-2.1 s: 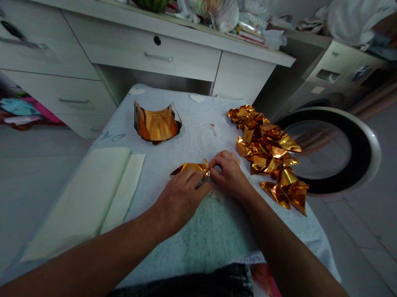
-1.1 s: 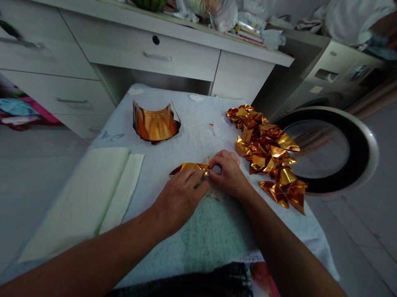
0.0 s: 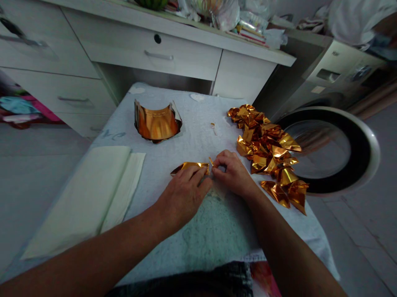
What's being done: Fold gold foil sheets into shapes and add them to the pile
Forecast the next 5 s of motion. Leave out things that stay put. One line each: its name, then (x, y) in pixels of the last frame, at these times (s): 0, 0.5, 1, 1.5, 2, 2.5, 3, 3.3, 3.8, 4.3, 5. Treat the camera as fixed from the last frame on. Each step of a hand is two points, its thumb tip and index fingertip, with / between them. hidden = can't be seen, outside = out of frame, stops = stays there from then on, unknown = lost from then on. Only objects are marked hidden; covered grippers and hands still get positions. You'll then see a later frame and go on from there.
thin foil strip: (211, 162) (214, 149) (216, 135) stops
left hand: (206, 184)/(208, 185) (206, 185)/(207, 186) (205, 185)/(207, 187) (202, 186)/(202, 190) (200, 188)/(202, 187) (200, 187)/(205, 182) (179, 165)/(189, 162) (170, 160)/(175, 157) (183, 171)/(180, 172) (184, 169)/(183, 175) (173, 178)/(185, 177)
right hand: (214, 169)/(213, 171) (215, 157)/(214, 161) (220, 148)/(218, 139) (219, 156)/(210, 145) (215, 184)/(205, 174) (204, 178)/(205, 176) (212, 178)/(206, 173) (210, 168)/(207, 161) (206, 170)/(206, 167) (206, 176)/(196, 176) (205, 185)/(198, 179)

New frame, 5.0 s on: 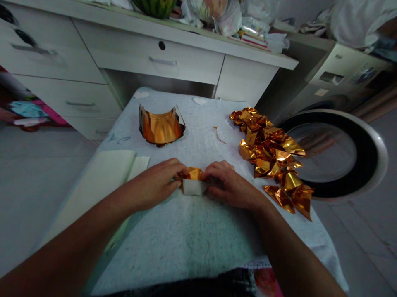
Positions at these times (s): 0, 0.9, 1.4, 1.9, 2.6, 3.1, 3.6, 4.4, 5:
left hand: (177, 182)/(189, 181) (180, 180)/(185, 181) (185, 183)/(194, 179) (187, 185)/(203, 186) (188, 185)/(204, 184) (188, 186)/(206, 180) (190, 186)/(203, 184) (196, 189)/(205, 191) (199, 190)/(201, 189)

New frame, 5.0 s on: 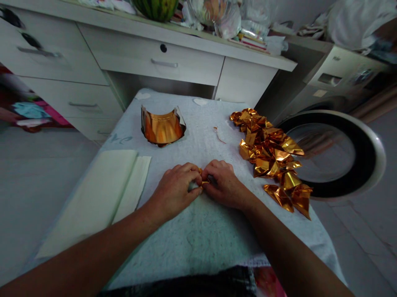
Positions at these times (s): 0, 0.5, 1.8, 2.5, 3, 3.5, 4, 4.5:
left hand: (199, 189)/(201, 188) (199, 188)/(200, 188) (194, 193)/(200, 188) (182, 188)/(199, 181) (177, 174)/(185, 171) (176, 184)/(182, 179) (179, 181)/(183, 184) (179, 191)/(184, 188)
right hand: (204, 184)/(203, 183) (203, 184)/(203, 183) (202, 188)/(202, 183) (206, 187)/(202, 184) (204, 183)/(204, 183) (204, 185)/(201, 188) (200, 193)/(201, 192) (200, 188)/(203, 194)

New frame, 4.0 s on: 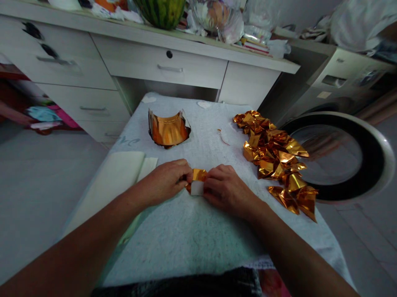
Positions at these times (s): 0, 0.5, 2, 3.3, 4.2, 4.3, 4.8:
left hand: (185, 181)/(188, 185) (185, 191)/(189, 189) (185, 185)/(187, 187) (191, 175)/(183, 181) (187, 176)/(180, 181) (186, 177)/(181, 180) (187, 177)/(193, 180)
right hand: (205, 194)/(206, 193) (206, 189)/(208, 195) (208, 183)/(204, 186) (208, 175)/(211, 182) (207, 175)/(213, 180) (207, 175)/(213, 180) (207, 176)/(201, 181)

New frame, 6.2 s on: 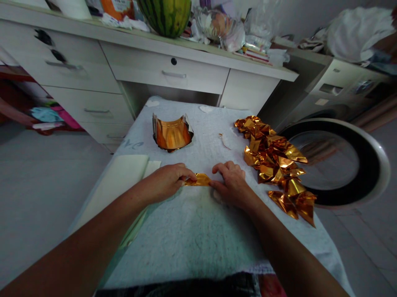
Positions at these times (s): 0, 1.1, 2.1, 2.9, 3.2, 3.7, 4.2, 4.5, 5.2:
left hand: (185, 181)/(198, 181) (185, 181)/(200, 180) (193, 181)/(196, 180) (194, 172)/(196, 175) (193, 172)/(200, 170) (193, 171)/(198, 169) (194, 174)/(198, 174) (195, 174)/(200, 172) (197, 172)/(203, 171)
right hand: (212, 181)/(212, 174) (208, 184)/(202, 180) (206, 182)/(201, 180) (210, 178)/(209, 176) (215, 178)/(211, 177) (212, 175)/(208, 174) (213, 176)/(208, 170) (212, 176)/(209, 174) (212, 176)/(208, 175)

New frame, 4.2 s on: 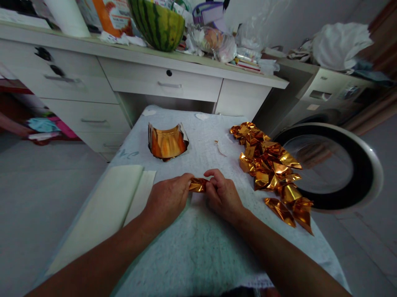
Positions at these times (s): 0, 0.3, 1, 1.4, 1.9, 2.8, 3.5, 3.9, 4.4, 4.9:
gold foil sheet with white backing: (198, 185) (197, 185) (198, 185) (197, 185) (198, 186) (197, 186) (197, 182) (197, 180) (201, 178) (201, 177)
left hand: (189, 183)/(193, 182) (190, 183)/(195, 180) (192, 181)/(198, 179) (194, 183)/(200, 185) (194, 183)/(200, 186) (192, 182)/(197, 184) (188, 179)/(192, 180) (186, 177)/(193, 168) (189, 181)/(195, 181) (188, 181)/(195, 179)
right hand: (208, 185)/(203, 179) (207, 184)/(204, 182) (207, 185)/(203, 183) (206, 183)/(203, 182) (206, 184)/(203, 181) (207, 185)/(203, 185) (208, 194)/(206, 177) (212, 185)/(208, 188) (217, 182)/(211, 183) (215, 181)/(210, 181)

